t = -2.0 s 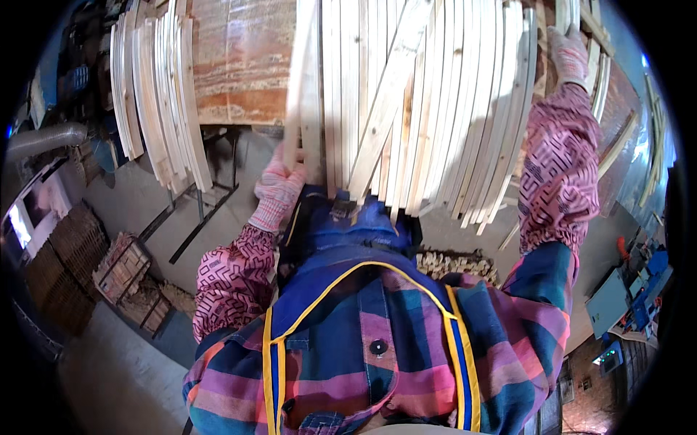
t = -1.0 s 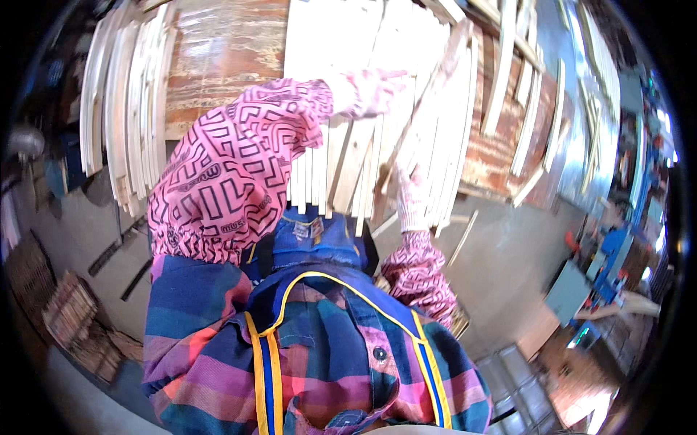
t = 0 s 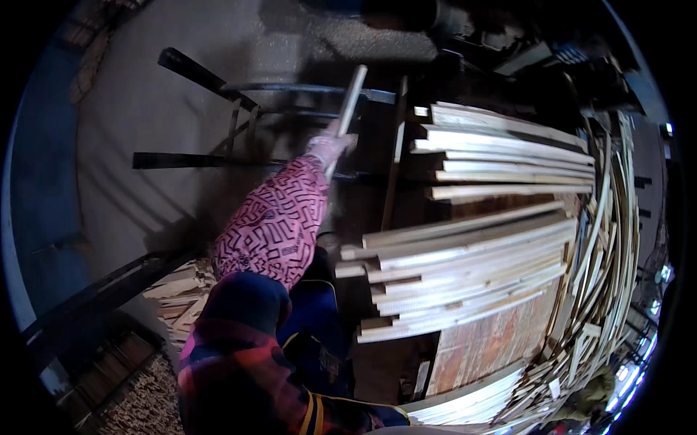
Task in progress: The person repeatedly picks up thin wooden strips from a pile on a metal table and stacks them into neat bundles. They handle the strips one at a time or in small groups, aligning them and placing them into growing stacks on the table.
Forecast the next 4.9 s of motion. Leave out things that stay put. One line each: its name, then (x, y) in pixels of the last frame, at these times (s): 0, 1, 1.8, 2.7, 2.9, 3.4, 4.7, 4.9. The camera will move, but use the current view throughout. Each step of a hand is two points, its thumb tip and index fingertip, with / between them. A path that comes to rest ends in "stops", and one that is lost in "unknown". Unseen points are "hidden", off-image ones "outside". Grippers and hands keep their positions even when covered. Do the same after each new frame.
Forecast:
long curved wooden strip: hidden hidden (480, 432) outside (500, 392) (507, 327) (545, 344) (545, 344)
flat wooden strip: hidden hidden hidden (573, 371) (573, 371) (573, 371) (595, 323) (573, 372)
curved pale wooden strip: hidden hidden hidden hidden hidden (511, 380) (500, 416) (489, 413)
left hand: (349, 140)/(333, 121) (348, 115)/(342, 91) (421, 422)/(427, 411) (439, 421)/(452, 403) (411, 378)/(419, 368) (413, 312)/(444, 293) (540, 261)/(549, 252) (528, 307)/(534, 297)
right hand: (437, 373)/(448, 373) (420, 411)/(426, 417) (447, 431)/(448, 433) outside/(443, 432) (443, 422)/(439, 418) (507, 406)/(505, 402) outside outside/(443, 434)

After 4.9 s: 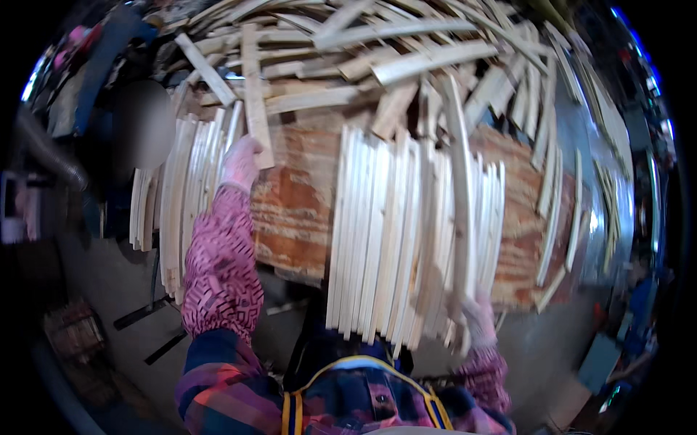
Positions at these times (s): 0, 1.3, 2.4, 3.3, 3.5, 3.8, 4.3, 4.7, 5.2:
wide bundle of aligned wooden strips: (412, 234) (412, 234) (399, 243) (397, 230) (410, 221) (406, 253) (404, 194) (377, 245) (371, 257)
flat wooden strip: (254, 96) (414, 282) hidden hidden hidden hidden hidden hidden hidden
curved pale wooden strip: (463, 190) (422, 287) hidden hidden hidden hidden hidden hidden hidden
left hand: (254, 154)/(255, 142) (384, 364)/(386, 320) (300, 168)/(283, 159) (287, 222)/(291, 188) (280, 221)/(282, 177) (259, 224)/(257, 170) (315, 203)/(312, 167) (294, 250)/(295, 232) (297, 239)/(285, 232)
right hand: (464, 296)/(462, 277) (410, 315)/(435, 282) (488, 231)/(510, 220) (491, 268)/(495, 242) (505, 271)/(516, 240) (542, 275)/(553, 246) (464, 294)/(477, 283) (439, 284)/(450, 270) (440, 286)/(444, 281)

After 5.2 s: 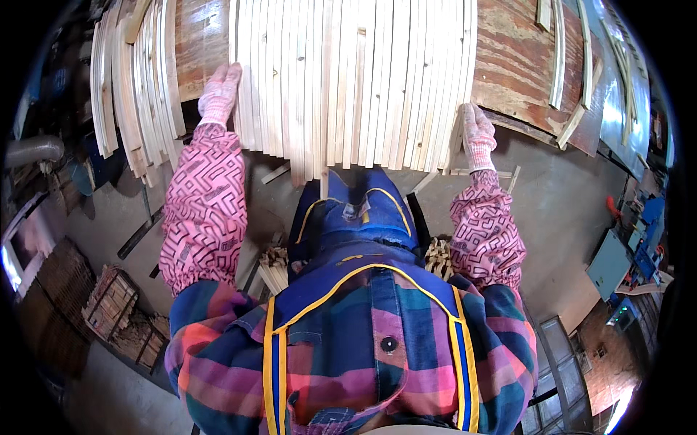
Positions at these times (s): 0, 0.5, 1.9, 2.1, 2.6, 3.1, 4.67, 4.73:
wide bundle of aligned wooden strips: (351, 71) (390, 55) (553, 44) hidden hidden hidden hidden hidden
left hand: (234, 68)/(225, 71) (274, 82)/(261, 80) (385, 73)/(381, 57) (381, 65)/(373, 66) (368, 70)/(365, 69) (374, 69)/(369, 66) (119, 122)/(99, 114) (119, 122)/(95, 117)
right hand: (463, 104)/(466, 101) (477, 118)/(486, 120) (547, 117)/(554, 117) (567, 82)/(572, 84) (570, 51)/(571, 42) (560, 19)/(564, 20) (180, 9)/outside outside

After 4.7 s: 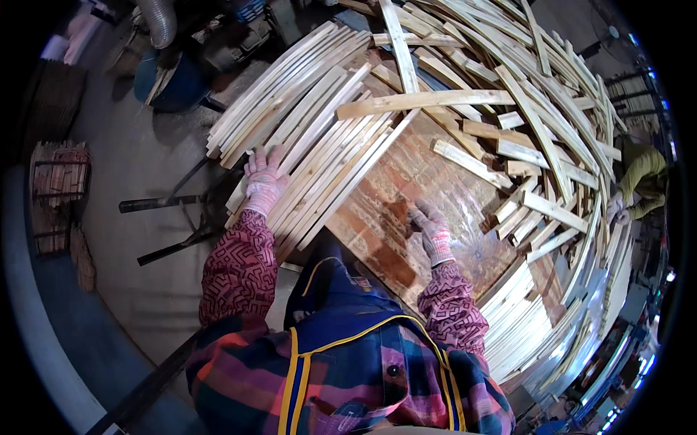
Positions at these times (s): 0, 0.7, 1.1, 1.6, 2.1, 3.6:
tan wooden strip: (425, 100) (428, 108) (436, 188) (333, 115) (392, 153) (393, 210)
curved white wooden strip: (399, 46) (399, 46) (399, 46) (393, 33) (440, 143) (400, 215)
left hand: (287, 181)/(273, 147) (289, 177)/(268, 148) (289, 171)/(268, 138) (344, 183)/(341, 166) (390, 207)/(392, 193) (389, 262)/(383, 224)
right hand: (413, 210)/(416, 202) (433, 102)/(432, 108) (421, 200)/(424, 196) (397, 81)/(418, 66) (456, 204)/(438, 195) (384, 274)/(386, 267)

